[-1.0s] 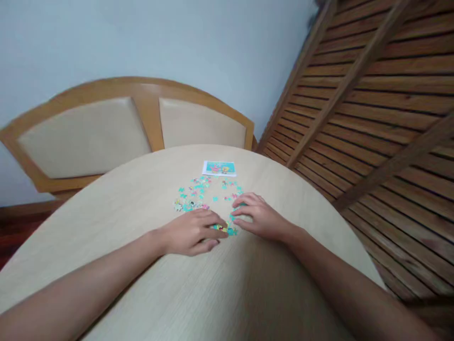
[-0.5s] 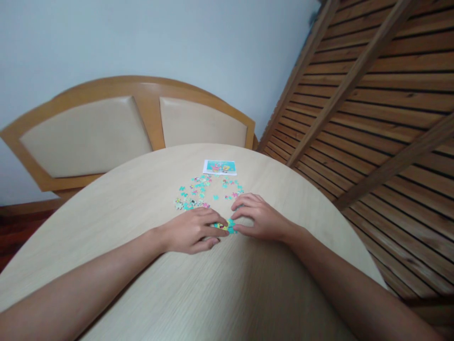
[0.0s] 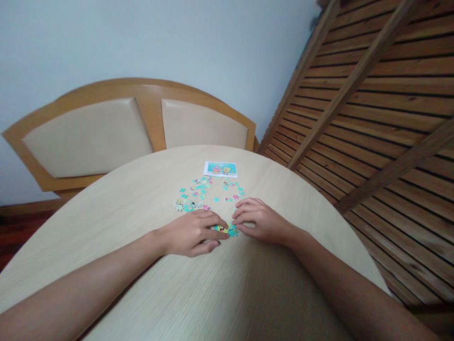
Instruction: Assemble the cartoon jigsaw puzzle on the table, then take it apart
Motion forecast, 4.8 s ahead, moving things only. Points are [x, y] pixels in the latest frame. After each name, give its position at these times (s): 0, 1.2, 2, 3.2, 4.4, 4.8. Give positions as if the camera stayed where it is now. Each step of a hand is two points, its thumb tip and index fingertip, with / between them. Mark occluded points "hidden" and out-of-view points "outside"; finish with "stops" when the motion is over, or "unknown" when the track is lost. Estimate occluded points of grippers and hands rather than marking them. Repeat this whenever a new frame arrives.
partly assembled SpongeBob puzzle section: [226, 230] [227, 228] [231, 231] [236, 232] stops
left hand: [219, 245]/[230, 240] [218, 243]/[230, 238] [216, 240]/[228, 242] [198, 200]/[200, 190] [191, 197]/[193, 184] [186, 196]/[191, 183]
right hand: [238, 226]/[234, 228] [245, 208]/[243, 205] [240, 215]/[236, 211] [242, 206]/[235, 202] [208, 196]/[207, 180] [211, 193]/[206, 181]

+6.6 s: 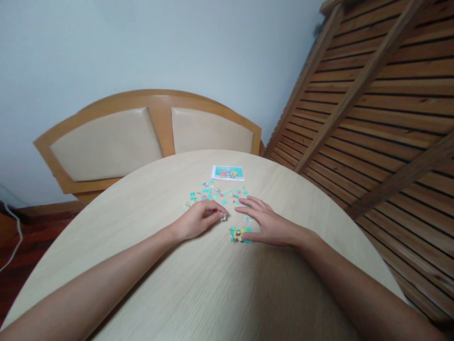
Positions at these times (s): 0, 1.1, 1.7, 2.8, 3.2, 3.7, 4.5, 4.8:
partly assembled SpongeBob puzzle section: [240, 235] [236, 229] stops
jigsaw piece with black shoe: [223, 218] [236, 239] [235, 240] [232, 243] stops
left hand: [225, 214]/[228, 218] [227, 236]/[231, 236] [227, 235]/[233, 236] [225, 231]/[232, 231] [225, 231]/[232, 232] [191, 193]/[191, 191] [188, 204]/[183, 206] [184, 204]/[180, 205]
right hand: [241, 239]/[234, 210] [236, 248]/[240, 237] [235, 248]/[236, 240] [235, 250]/[233, 238] [236, 248]/[234, 241] [240, 229]/[238, 225] [245, 212]/[241, 205] [245, 212]/[240, 205]

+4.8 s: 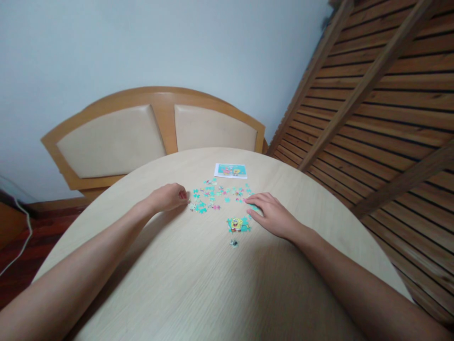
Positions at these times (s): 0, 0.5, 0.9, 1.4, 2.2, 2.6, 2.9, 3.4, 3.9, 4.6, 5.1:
left hand: [187, 201]/[183, 202] [194, 208]/[190, 205] [194, 205]/[190, 205] [193, 198]/[188, 199] [196, 190]/[192, 190] [211, 201]/[210, 193] [214, 206]/[219, 196] [226, 212]/[230, 206] [215, 208]/[224, 205] [202, 197]/[205, 191] [215, 206]/[220, 191]
right hand: [248, 210]/[243, 203] [248, 210]/[243, 203] [247, 211]/[244, 203] [249, 208]/[245, 203] [262, 199]/[254, 196] [260, 199]/[252, 196] [249, 201]/[242, 193] [254, 200]/[250, 198] [258, 204]/[257, 200] [259, 201]/[254, 195] [257, 201]/[253, 196]

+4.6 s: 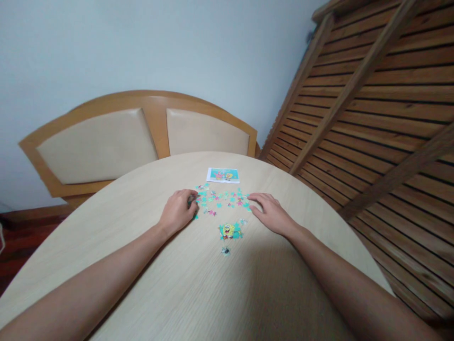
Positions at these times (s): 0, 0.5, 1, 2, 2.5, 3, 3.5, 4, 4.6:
left hand: [194, 202]/[197, 196] [207, 211]/[212, 196] [204, 212]/[213, 197] [190, 199]/[196, 187] [185, 195]/[192, 185] [193, 199]/[199, 185] [187, 195]/[193, 190] [197, 199]/[200, 198] [195, 202]/[198, 202]

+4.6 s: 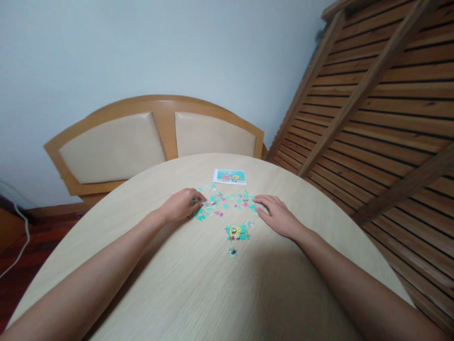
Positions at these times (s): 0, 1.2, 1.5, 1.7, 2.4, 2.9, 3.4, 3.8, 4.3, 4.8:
jigsaw piece with black shoe: hidden [189, 212] [188, 212] [190, 212] [192, 214] [210, 213] [233, 222] [235, 235] stops
left hand: [202, 203]/[205, 203] [185, 217]/[192, 211] [186, 215]/[191, 210] [187, 216]/[190, 212] [188, 218]/[191, 214] [211, 218]/[207, 217] [229, 226]/[229, 222] [223, 232]/[231, 227] [225, 240]/[233, 238] [234, 256]/[233, 241]
right hand: [257, 207]/[252, 202] [257, 207]/[251, 202] [256, 207]/[251, 202] [256, 207]/[251, 202] [242, 237]/[235, 230] [236, 231]/[230, 225] [235, 219]/[233, 221] [233, 230]/[234, 230] [238, 238]/[236, 230] [237, 242]/[235, 235]

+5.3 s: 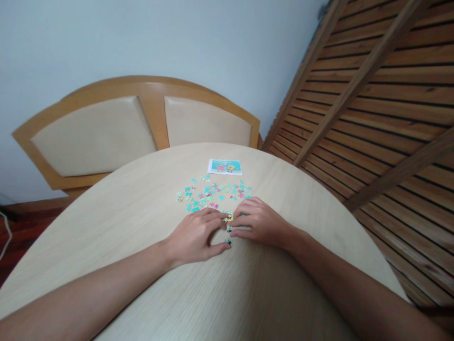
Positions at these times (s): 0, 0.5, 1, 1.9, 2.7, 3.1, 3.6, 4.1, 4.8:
partly assembled SpongeBob puzzle section: [231, 218] [231, 219] [232, 219] [229, 221] [231, 221] [231, 221] [240, 233] [244, 239] [244, 239]
jigsaw piece with black shoe: [228, 243] [223, 237] [222, 235] [223, 233] [222, 233] [223, 233] [232, 247] [236, 252] [236, 252]
jigsaw piece with black shoe: [229, 230] [230, 230] [232, 231] [229, 235] [229, 234] [230, 234] [238, 248] [244, 255] [244, 255]
left hand: [229, 246]/[228, 233] [227, 244]/[227, 234] [226, 240]/[228, 233] [228, 237]/[226, 230] [225, 237]/[229, 234] [225, 237]/[228, 232] [228, 254]/[238, 248] [216, 219]/[224, 211] [217, 217]/[218, 201]
right hand: [230, 236]/[229, 228] [233, 231]/[231, 229] [236, 233]/[232, 230] [232, 236]/[230, 233] [249, 208]/[243, 208] [247, 217]/[241, 211] [246, 214]/[245, 212] [242, 214]/[240, 210] [241, 219]/[237, 212]

